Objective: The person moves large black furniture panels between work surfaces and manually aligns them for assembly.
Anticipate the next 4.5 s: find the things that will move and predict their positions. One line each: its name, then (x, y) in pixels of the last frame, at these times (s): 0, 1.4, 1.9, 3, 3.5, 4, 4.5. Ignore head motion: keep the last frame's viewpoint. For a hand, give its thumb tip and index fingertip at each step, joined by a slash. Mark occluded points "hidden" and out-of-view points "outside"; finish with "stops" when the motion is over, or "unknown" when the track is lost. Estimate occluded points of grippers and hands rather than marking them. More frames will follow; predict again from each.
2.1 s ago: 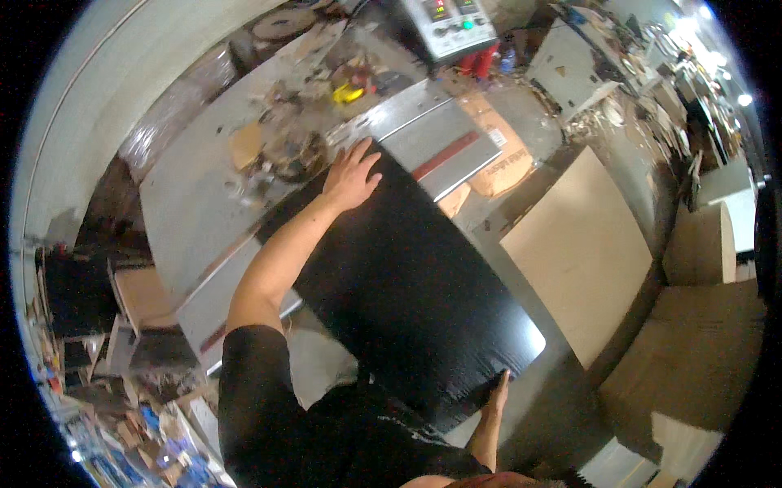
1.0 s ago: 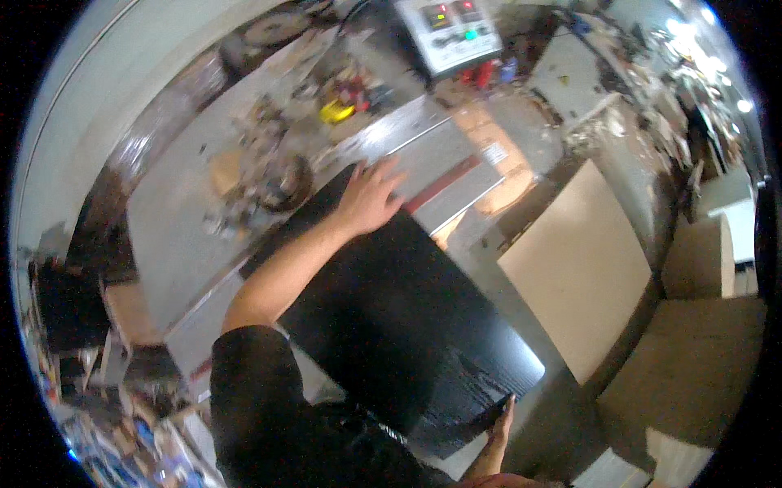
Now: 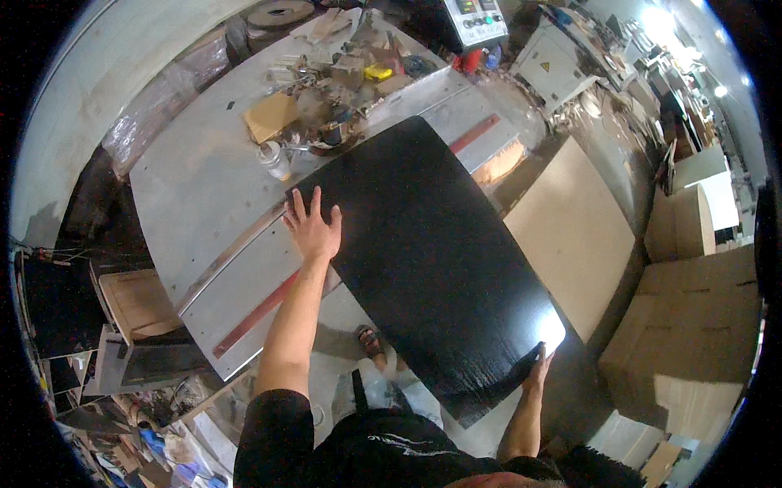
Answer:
large black wood-grain panel: (424, 262) (436, 261) (436, 259) (421, 277) (415, 299) (433, 264) (441, 253)
left hand: (334, 209)/(316, 188) (344, 195)/(307, 175) (341, 197)/(307, 179) (355, 16)/(348, 19) (336, 26)/(334, 16) (353, 229)/(319, 207) (351, 201)/(321, 185)
right hand: (546, 344)/(543, 342) (545, 335)/(550, 335) (540, 338)/(551, 334) (551, 339)/(547, 350) (552, 334)/(554, 350) (555, 335)/(565, 339) (558, 330)/(566, 329)

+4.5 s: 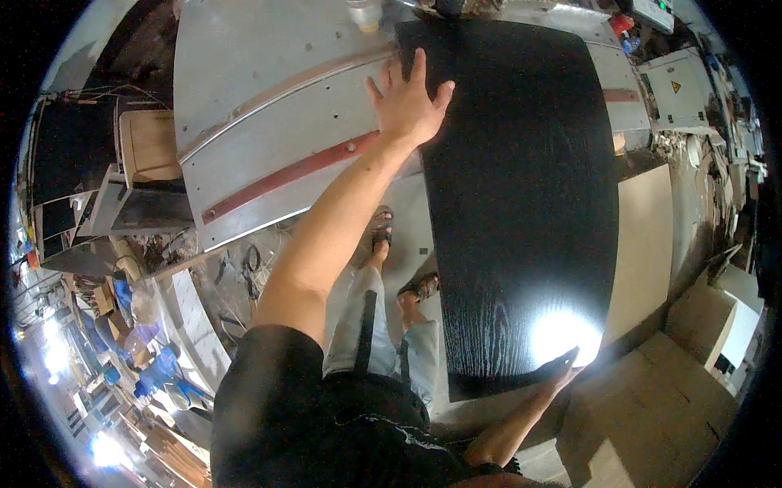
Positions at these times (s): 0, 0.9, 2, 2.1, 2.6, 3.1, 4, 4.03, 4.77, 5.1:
large black wood-grain panel: (523, 201) (436, 185) (370, 212) (363, 218) (375, 213) (400, 171) (372, 151) (370, 152) (333, 140) (316, 149)
left hand: (448, 87)/(417, 53) (326, 47)/(314, 31) (284, 251)/(275, 243) (280, 256)/(280, 249) (323, 288)/(325, 298) (409, 267)/(398, 286) (366, 244)/(382, 264) (362, 246)/(377, 266) (184, 189)/(193, 198) (171, 198)/(183, 204)
right hand: (580, 350)/(584, 351) (525, 373)/(536, 384) (470, 374)/(495, 379) (467, 375)/(492, 380) (536, 337)/(556, 332) (599, 260)/(601, 248) (581, 168)/(589, 155) (580, 166)/(588, 155) (533, 126)/(542, 116) (508, 117)/(517, 104)

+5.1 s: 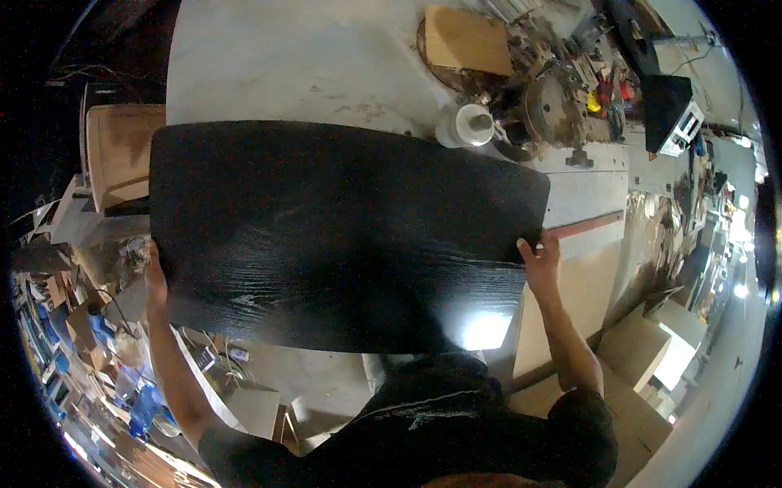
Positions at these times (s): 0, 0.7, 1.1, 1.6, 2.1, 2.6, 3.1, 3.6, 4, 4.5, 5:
large black wood-grain panel: (342, 238) (315, 256) (311, 276) (348, 273) (361, 275) (344, 267) (327, 274) (327, 296) (329, 328) (328, 322) (322, 303)
left hand: (153, 243)/(163, 242) (142, 291)/(143, 290) (164, 340)/(168, 330) (240, 409)/(242, 396) (305, 427)/(309, 416) (315, 428)/(326, 416) (329, 434)/(341, 423) (365, 422)/(374, 404) (373, 416)/(375, 390) (362, 403)/(358, 371) (402, 402)/(395, 371)
right hand: (522, 242)/(530, 228) (477, 227)/(492, 211) (455, 225)/(472, 201) (523, 227)/(529, 211) (501, 246)/(500, 253) (475, 215)/(482, 232) (436, 198)/(449, 209) (399, 154)/(420, 155) (321, 213)/(298, 184) (325, 188)/(300, 153) unknown

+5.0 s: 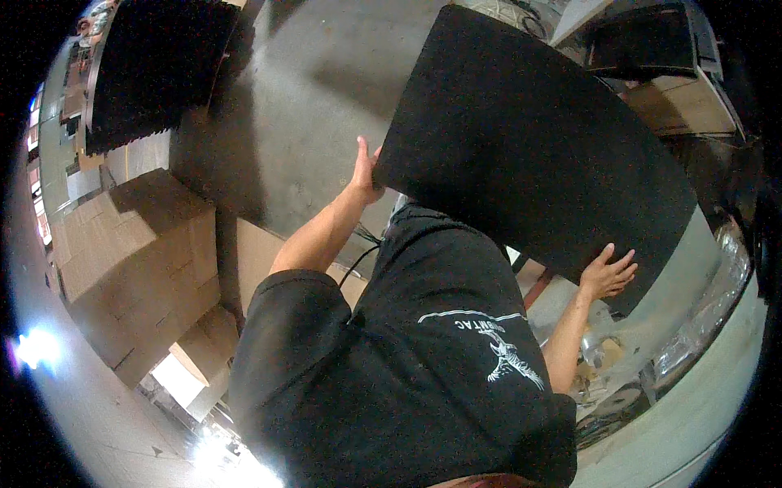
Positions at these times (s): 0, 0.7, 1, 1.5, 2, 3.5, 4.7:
large black wood-grain panel: (538, 152) (538, 156) (546, 157) (559, 171) (587, 178) (586, 177) (533, 127)
left hand: (359, 138)/(396, 146) (380, 168)/(383, 168) (378, 163)/(380, 163) (422, 72)/(417, 89) (408, 62)/(408, 77) (389, 62)/(398, 76) (411, 21)/(413, 34)

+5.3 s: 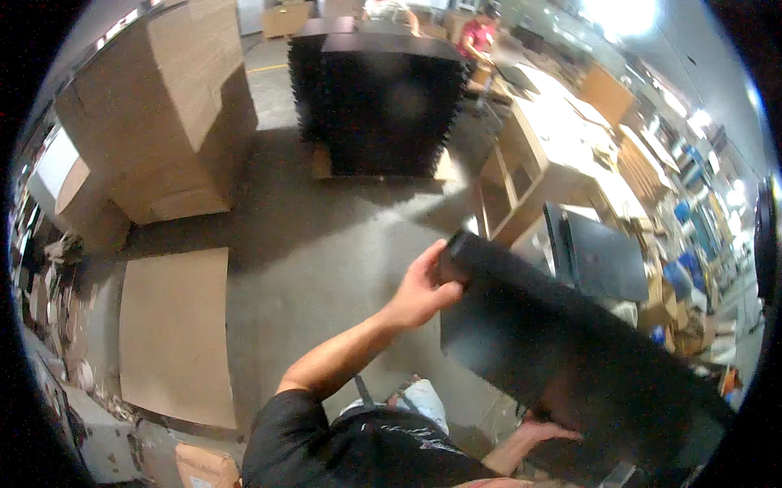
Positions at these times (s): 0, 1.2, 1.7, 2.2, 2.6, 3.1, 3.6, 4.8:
large black wood-grain panel: (574, 360) (527, 87) (514, 39) (502, 19) (489, 3) outside (447, 27) (430, 65)
left hand: (465, 293)/(466, 260) (450, 66)/(446, 61) (481, 37)/(474, 28) outside outside outside (424, 8)/(428, 9) (417, 49)/(408, 51)
right hand: (587, 422)/(585, 408) (597, 108)/(595, 111) (558, 68)/(552, 68) (545, 25)/(556, 28) outside (493, 6)/(486, 4) (480, 21)/(473, 20) (452, 55)/(451, 57)

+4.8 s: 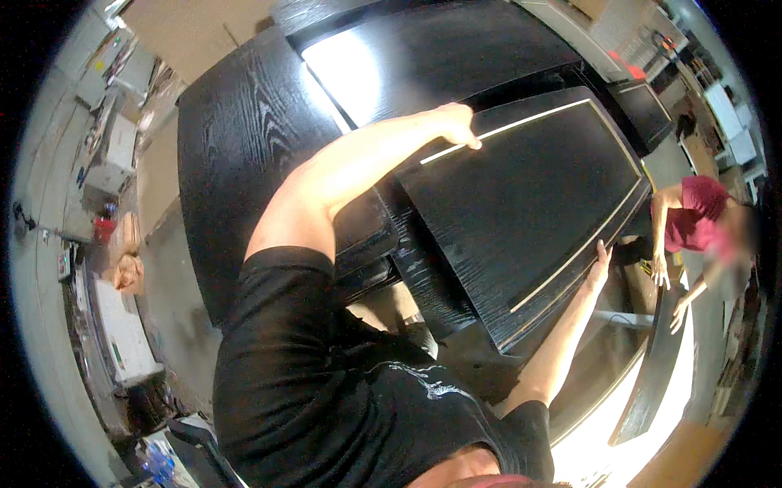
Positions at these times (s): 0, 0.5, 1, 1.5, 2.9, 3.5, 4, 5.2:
large black wood-grain panel: (532, 201) (526, 200) (536, 187) (348, 191) hidden hidden hidden hidden
large black wood-grain panel: hidden hidden hidden (160, 460) (185, 485) outside (130, 477) (59, 346)
left hand: (473, 146)/(456, 130) (480, 124)/(465, 98) (226, 183)/(227, 155) (194, 306)/(194, 296) (232, 459)/(246, 461) (237, 479)/(250, 469) (197, 464)/(198, 455) (72, 359)/(69, 362)
right hand: (596, 239)/(603, 236) (573, 238)/(599, 235) (568, 248)/(594, 249) (369, 92)/(404, 35) (153, 398)/(156, 397) (195, 460)/(196, 450) (135, 416)/(141, 409) (84, 280)/(88, 280)

